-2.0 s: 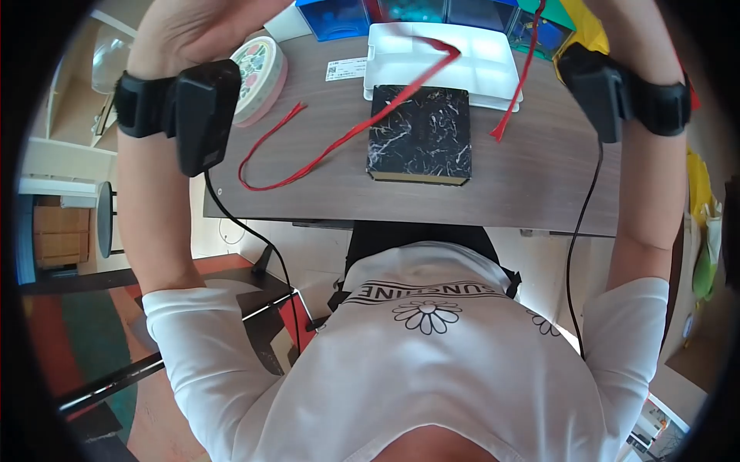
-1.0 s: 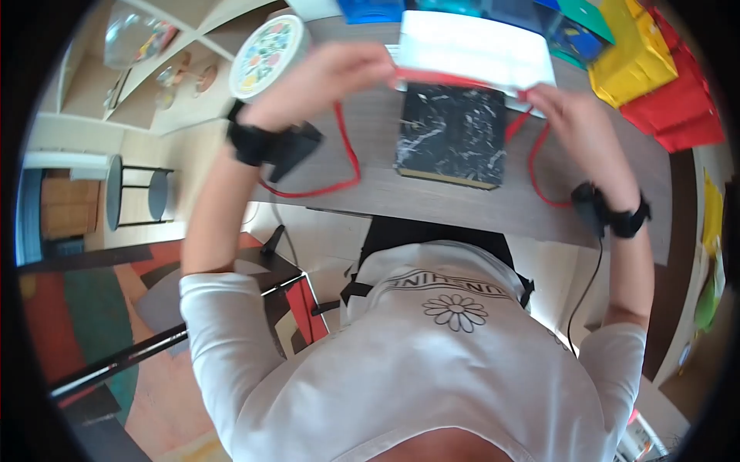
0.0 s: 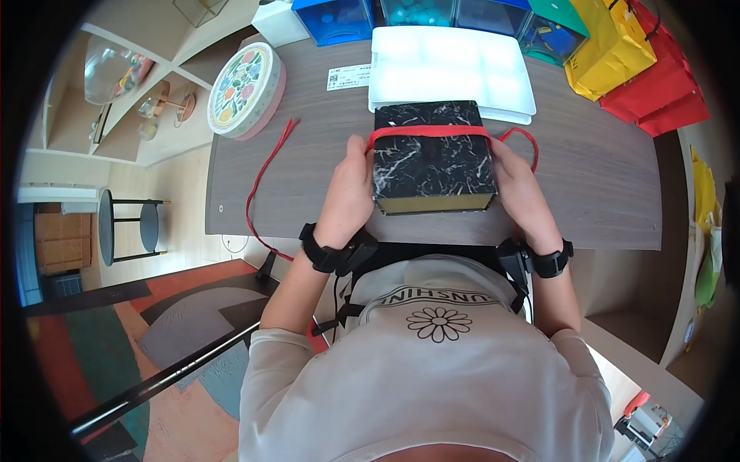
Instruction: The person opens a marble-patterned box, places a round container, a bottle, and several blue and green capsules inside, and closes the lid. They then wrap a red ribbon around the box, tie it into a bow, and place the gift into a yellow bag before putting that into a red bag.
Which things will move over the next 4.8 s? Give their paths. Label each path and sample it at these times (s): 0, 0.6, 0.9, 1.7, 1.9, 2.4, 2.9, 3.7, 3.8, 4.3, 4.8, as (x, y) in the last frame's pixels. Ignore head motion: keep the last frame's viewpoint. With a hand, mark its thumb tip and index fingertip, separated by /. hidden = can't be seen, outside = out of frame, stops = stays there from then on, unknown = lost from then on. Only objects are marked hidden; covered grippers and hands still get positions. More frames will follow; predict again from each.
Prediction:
black marble-patterned box: (432, 156) (426, 142) (424, 140) (421, 134) (411, 133) (407, 133) (401, 130) (405, 128) (405, 126) (406, 132) (409, 137)
red ribbon: (430, 131) (425, 114) (424, 105) (419, 99) (409, 97) (408, 96) (400, 92) (406, 93) (406, 93) (410, 95) (412, 100)
left hand: (372, 156)/(369, 155) (349, 153)/(361, 157) (354, 162)/(374, 152) (366, 173)/(383, 162) (380, 168)/(404, 160) (417, 170)/(428, 171) (426, 174)/(428, 173) (417, 181)/(421, 172) (417, 179)/(418, 172) (411, 172)/(403, 179) (420, 179)/(417, 186)
right hand: (495, 161)/(479, 131) (488, 178)/(474, 163) (484, 183)/(474, 168) (462, 177)/(460, 181) (454, 175)/(449, 178) (446, 159)/(420, 162) (433, 163)/(422, 176) (448, 163)/(431, 166) (446, 164)/(432, 169) (442, 182)/(424, 180) (431, 188)/(425, 172)

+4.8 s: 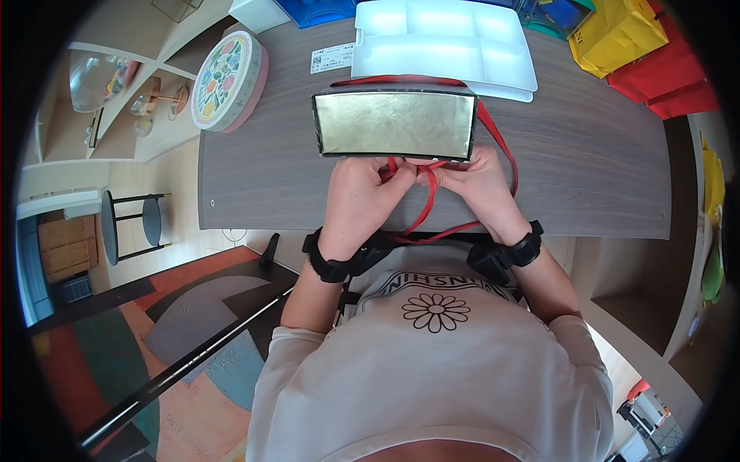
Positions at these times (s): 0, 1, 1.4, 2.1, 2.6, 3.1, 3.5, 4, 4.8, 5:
black marble-patterned box: (394, 120) (394, 121) (391, 124) (389, 127) (383, 135) (397, 153) (391, 159) (373, 158) (372, 157) (374, 166)
red ribbon: (397, 79) (398, 80) (398, 83) (396, 100) (390, 116) (401, 141) (395, 150) (376, 155) (374, 156) (380, 174)
left hand: (409, 165)/(407, 172) (412, 167)/(400, 180) (413, 172)/(407, 171) (365, 160)/(362, 164) (320, 149)/(333, 142) (308, 143)/(323, 139) (312, 184)/(317, 185) (347, 196)/(325, 187) (331, 187)/(315, 167) (316, 135)/(307, 108)
right hand: (422, 174)/(414, 157) (574, 126)/(566, 129) (570, 148)/(593, 123) (480, 128)/(485, 124) (456, 130)/(459, 96) (461, 147)/(467, 139) (453, 162)/(472, 164) (440, 186)/(454, 185) (424, 136)/(407, 110) (339, 144)/(326, 126)

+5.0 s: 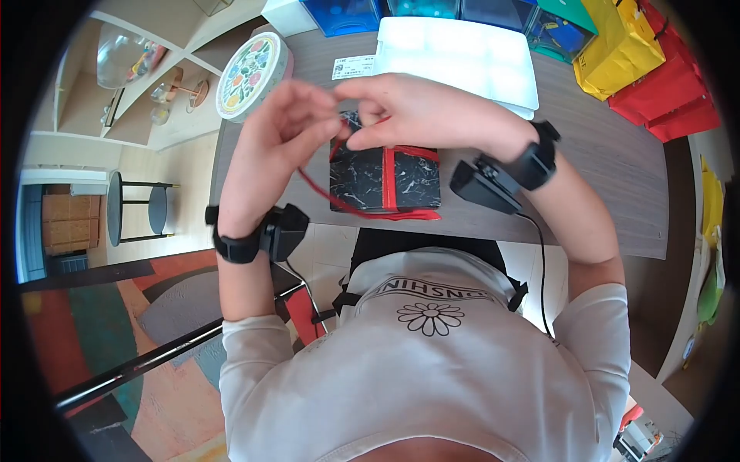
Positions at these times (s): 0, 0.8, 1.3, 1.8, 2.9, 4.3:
red ribbon: (388, 167) (388, 158) (386, 146) (385, 148) stops
left hand: (337, 126)/(331, 103) (397, 130)/(410, 134) (243, 122)/(268, 119) (331, 141)/(315, 124) (390, 166)/(369, 146) (382, 161)/(383, 136)
right hand: (355, 137)/(344, 122) (344, 73)/(360, 117) (415, 100)/(400, 135) (395, 158)/(388, 140) (416, 149)/(417, 139) (425, 181)/(403, 156)

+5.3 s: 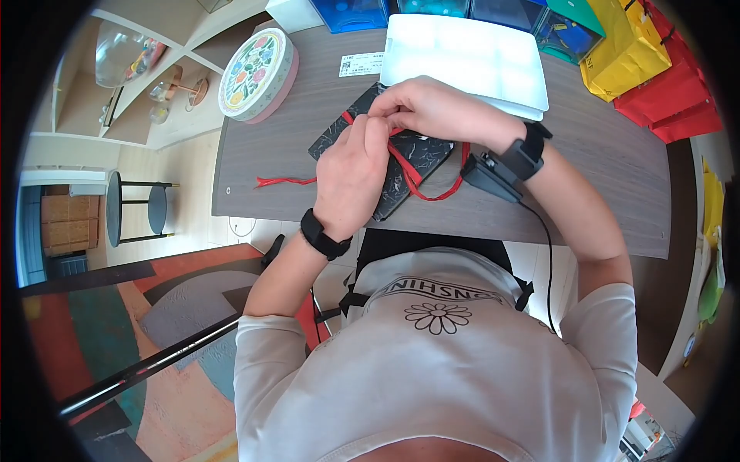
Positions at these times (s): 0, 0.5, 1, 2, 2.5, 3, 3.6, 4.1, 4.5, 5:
red ribbon: (393, 148) (400, 158) (394, 150) (379, 135) (353, 142) (363, 142) (364, 142) (366, 131) (371, 132) (374, 133)
left hand: (377, 147)/(380, 134) (379, 145)/(382, 135) (372, 145)/(366, 125) (339, 121)/(365, 121) (378, 135)/(376, 126) (369, 125)/(372, 123) (368, 135)/(367, 127) (355, 124)/(348, 118) (344, 155)/(340, 151) (358, 132)/(352, 144)
right hand: (386, 125)/(375, 119) (387, 133)/(384, 123) (379, 131)/(377, 118) (400, 95)/(419, 96) (356, 141)/(354, 142) (373, 114)/(381, 106) (415, 154)/(400, 160) (367, 121)/(362, 116) (405, 97)/(408, 94) (408, 100)/(406, 92)

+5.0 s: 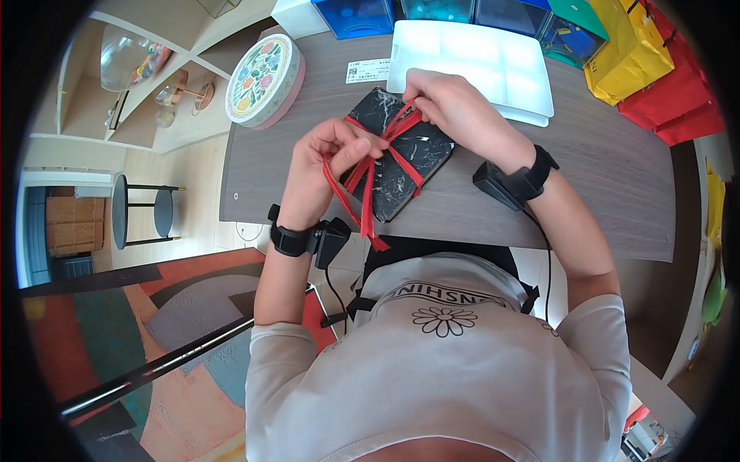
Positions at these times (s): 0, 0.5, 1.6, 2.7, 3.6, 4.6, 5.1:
black marble-patterned box: (388, 154) (388, 154) (388, 154) (388, 154) (388, 154) (382, 155) (394, 178)
red ribbon: (383, 141) (387, 143) (380, 143) (376, 139) (376, 139) (377, 146) (389, 174)
left hand: (367, 140)/(361, 152) (385, 139)/(392, 129) (377, 128)/(379, 128) (360, 123)/(353, 117) (334, 131)/(336, 138) (293, 138)/(318, 139) (341, 169)/(348, 160)
right hand: (415, 108)/(414, 99) (411, 122)/(400, 126) (406, 109)/(405, 107) (379, 117)/(366, 116) (413, 113)/(403, 115) (456, 159)/(463, 177) (436, 186)/(449, 196)

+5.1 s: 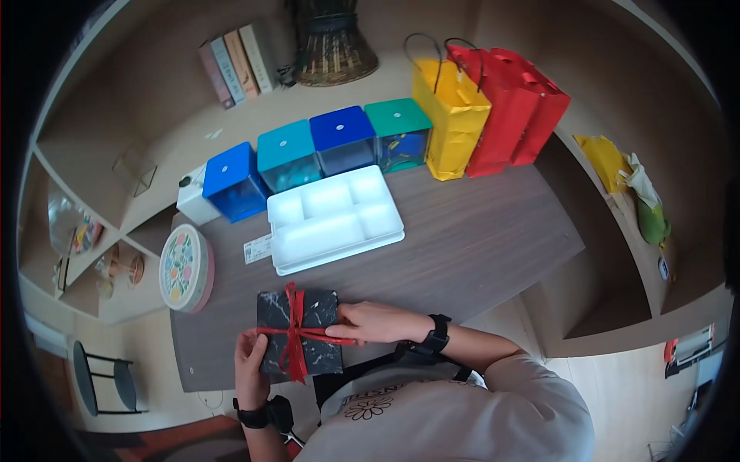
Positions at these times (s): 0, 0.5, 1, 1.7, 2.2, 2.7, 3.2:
black marble-patterned box: (299, 333) (307, 319) (444, 221) (470, 63) (455, 73) hidden hidden
red ribbon: (294, 331) (299, 320) (452, 216) (469, 44) (441, 78) hidden hidden
left hand: (260, 338)/(263, 329) (272, 335)/(271, 316) (338, 317)/(324, 276) (453, 116)/(446, 90) (471, 125)/(432, 90) (466, 135)/(425, 90) (391, 177)/(378, 137)
right hand: (326, 330)/(345, 330) (350, 314)/(349, 290) (481, 202)/(462, 197) (501, 41)/(491, 46) (452, 67)/(475, 30) (429, 86)/(438, 80) (407, 131)/(430, 142)

